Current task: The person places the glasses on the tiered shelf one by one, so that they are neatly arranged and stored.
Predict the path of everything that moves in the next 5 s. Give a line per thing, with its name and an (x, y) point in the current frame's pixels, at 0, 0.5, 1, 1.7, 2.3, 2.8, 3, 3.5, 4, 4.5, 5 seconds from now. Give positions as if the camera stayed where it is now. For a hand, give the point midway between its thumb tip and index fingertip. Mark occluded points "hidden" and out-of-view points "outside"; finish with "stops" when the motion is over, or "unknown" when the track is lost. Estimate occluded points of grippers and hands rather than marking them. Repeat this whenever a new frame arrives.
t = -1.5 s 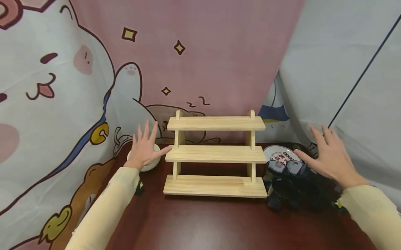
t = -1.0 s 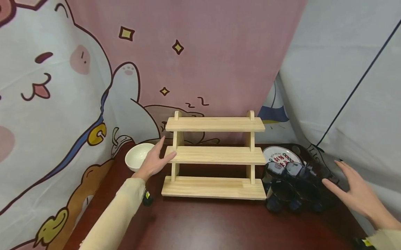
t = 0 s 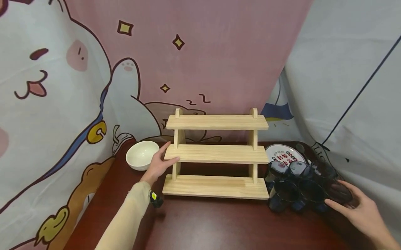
tall purple glass: (334, 198) (339, 200) (364, 188) (307, 148) (249, 136) (220, 118) (214, 113) (208, 110) (206, 109) (204, 107) (203, 107)
right hand: (338, 189) (350, 193) (378, 174) (316, 137) (255, 124) (224, 106) (217, 101) (210, 99) (208, 97) stops

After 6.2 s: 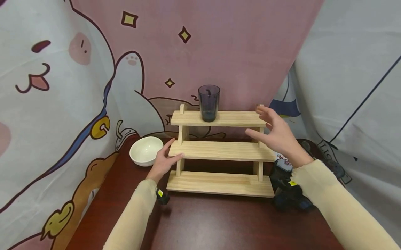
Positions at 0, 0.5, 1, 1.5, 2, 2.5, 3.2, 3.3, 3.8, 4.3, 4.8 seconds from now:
tall purple glass: (306, 199) (306, 199) (306, 199) (306, 199) (306, 199) (306, 199) (320, 195) (320, 195) (342, 191) (343, 170) (313, 152)
right hand: (257, 118) (285, 134) (319, 149) (327, 174) (327, 180) (322, 184) (319, 188) (320, 188) (345, 180) (346, 158) (314, 141)

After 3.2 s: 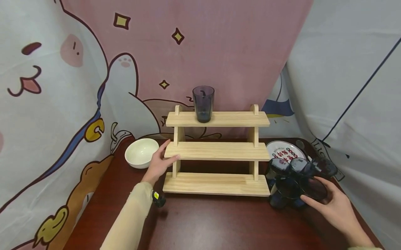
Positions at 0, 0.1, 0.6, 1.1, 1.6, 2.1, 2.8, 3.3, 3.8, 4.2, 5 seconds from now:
tall purple glass: (310, 192) (311, 192) (332, 188) (332, 167) (302, 150) (277, 133) (251, 113) (239, 104) (233, 104) stops
right hand: (313, 186) (314, 186) (338, 178) (338, 156) (306, 139) (283, 121) (257, 100) (244, 91) (237, 91) stops

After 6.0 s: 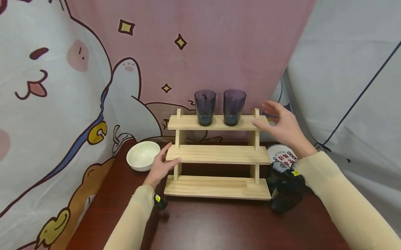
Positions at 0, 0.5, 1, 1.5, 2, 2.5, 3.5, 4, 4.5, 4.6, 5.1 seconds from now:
smoky gray glass: (286, 198) (286, 198) (286, 198) (286, 198) (286, 196) (288, 197) (276, 171) (245, 155) (226, 146) (223, 145) (214, 143)
right hand: (264, 111) (288, 149) (294, 177) (292, 187) (292, 192) (293, 192) (281, 163) (249, 145) (227, 138) (225, 136) (216, 134)

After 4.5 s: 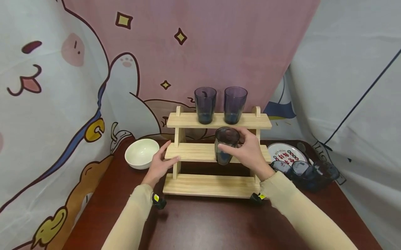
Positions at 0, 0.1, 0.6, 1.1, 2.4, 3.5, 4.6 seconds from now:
smoky gray glass: (226, 145) (223, 145) (214, 142) (210, 140) (206, 140) stops
right hand: (228, 136) (225, 135) (216, 133) (212, 131) (210, 132) (245, 148) (317, 154)

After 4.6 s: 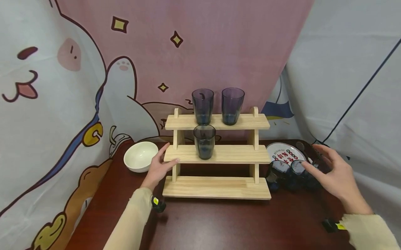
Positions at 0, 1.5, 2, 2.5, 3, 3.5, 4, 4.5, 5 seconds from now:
smoky gray glass: (320, 174) (323, 175) (326, 176) (341, 171) (340, 159) (307, 148) (275, 143) (254, 142) (242, 142)
right hand: (315, 153) (327, 167) (331, 169) (351, 161) (351, 148) (315, 138) (279, 133) (258, 131) (245, 132)

